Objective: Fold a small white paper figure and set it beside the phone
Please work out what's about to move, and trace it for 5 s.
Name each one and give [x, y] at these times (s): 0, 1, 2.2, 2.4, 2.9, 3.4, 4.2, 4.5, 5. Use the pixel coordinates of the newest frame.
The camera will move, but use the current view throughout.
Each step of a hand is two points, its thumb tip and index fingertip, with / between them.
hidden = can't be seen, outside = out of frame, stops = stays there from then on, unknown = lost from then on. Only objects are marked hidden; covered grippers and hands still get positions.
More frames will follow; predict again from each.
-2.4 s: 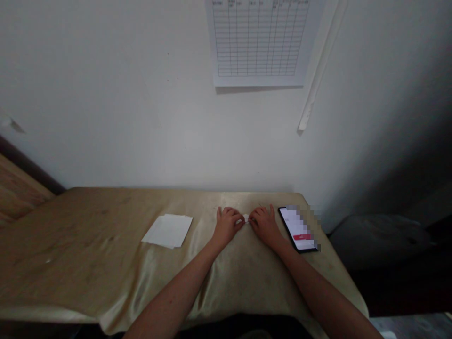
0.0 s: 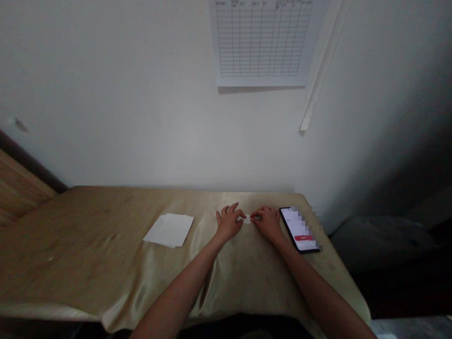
left hand: [241, 222]/[245, 219] [246, 220]/[244, 219] [241, 222]/[243, 218] [241, 221]/[244, 214] [243, 222]/[245, 216] [242, 224]/[245, 213] [248, 231]/[248, 217] [239, 223]/[246, 216] [242, 223]/[244, 218]

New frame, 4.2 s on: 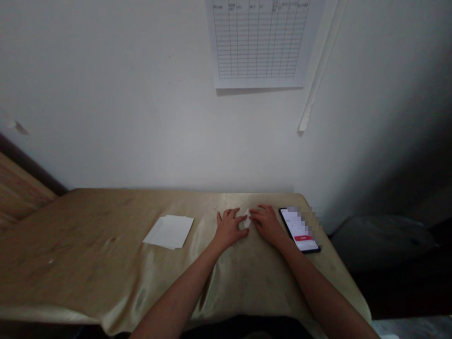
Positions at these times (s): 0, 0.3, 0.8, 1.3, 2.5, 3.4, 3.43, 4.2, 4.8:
left hand: [248, 231]/[248, 218] [239, 224]/[246, 217] [242, 224]/[244, 219] stops

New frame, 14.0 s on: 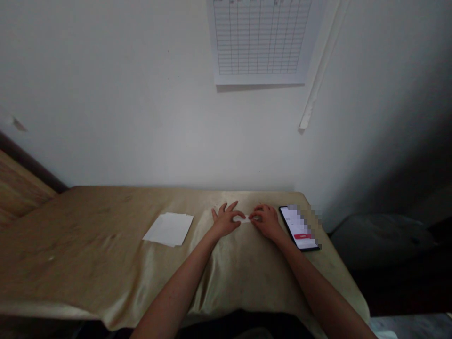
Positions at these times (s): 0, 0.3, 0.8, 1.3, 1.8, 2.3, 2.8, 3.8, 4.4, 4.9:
left hand: [239, 224]/[244, 218] [239, 224]/[245, 219] [246, 222]/[244, 219] [243, 223]/[245, 218] [239, 224]/[244, 218] [239, 224]/[244, 218] [242, 222]/[242, 215] [249, 227]/[245, 220] [244, 223]/[245, 219] [242, 222]/[246, 218]

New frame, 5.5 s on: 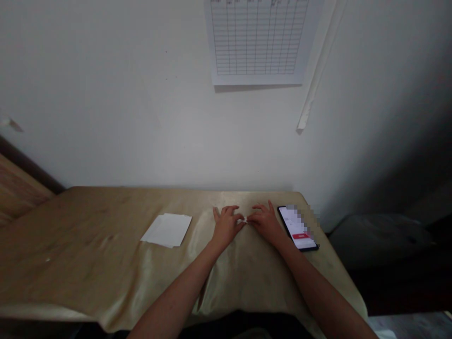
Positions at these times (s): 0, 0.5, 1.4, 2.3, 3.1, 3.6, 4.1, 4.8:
right hand: [251, 221]/[246, 223] [251, 222]/[249, 222] [251, 220]/[252, 219] [250, 219]/[251, 219] [250, 219]/[252, 219] stops

